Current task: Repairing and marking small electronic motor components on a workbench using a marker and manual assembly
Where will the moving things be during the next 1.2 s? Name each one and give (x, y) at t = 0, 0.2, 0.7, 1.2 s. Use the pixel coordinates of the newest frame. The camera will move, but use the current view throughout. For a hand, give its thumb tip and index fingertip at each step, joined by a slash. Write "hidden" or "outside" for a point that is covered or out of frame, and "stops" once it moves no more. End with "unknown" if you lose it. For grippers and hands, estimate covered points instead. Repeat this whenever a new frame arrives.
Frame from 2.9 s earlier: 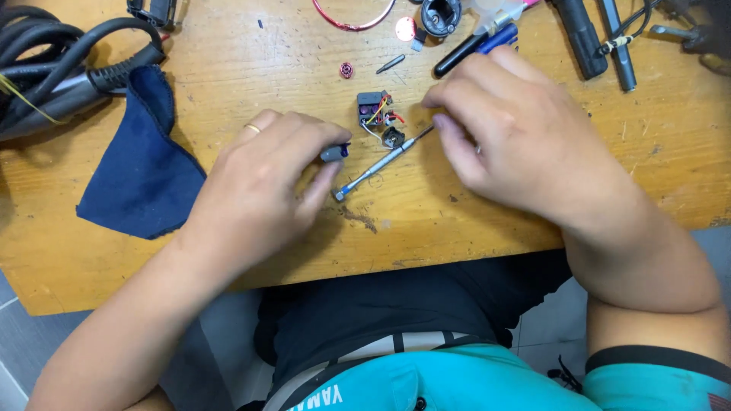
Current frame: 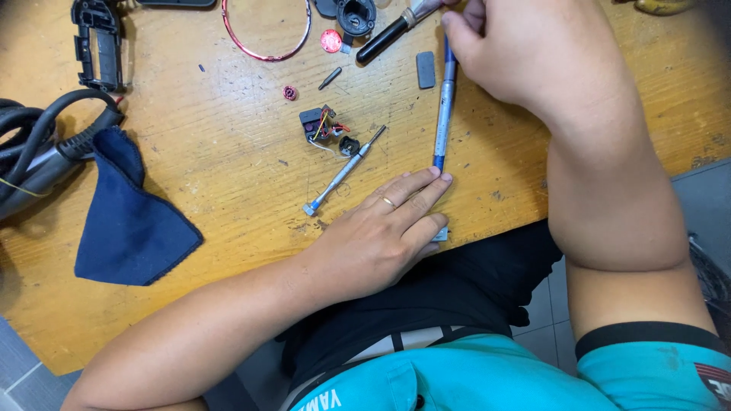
blue marker pen: (444, 105) (440, 110) (429, 99) (488, 19)
small gray motor component with label: (440, 234) (439, 232) (436, 232) (437, 249)
left hand: (441, 239)/(437, 219) (439, 238)/(436, 217) (437, 237)/(434, 217) (438, 260)/(443, 232)
right hand: (452, 14)/(475, 31) (447, 39)/(448, 37) (412, 125)/(420, 29) outside

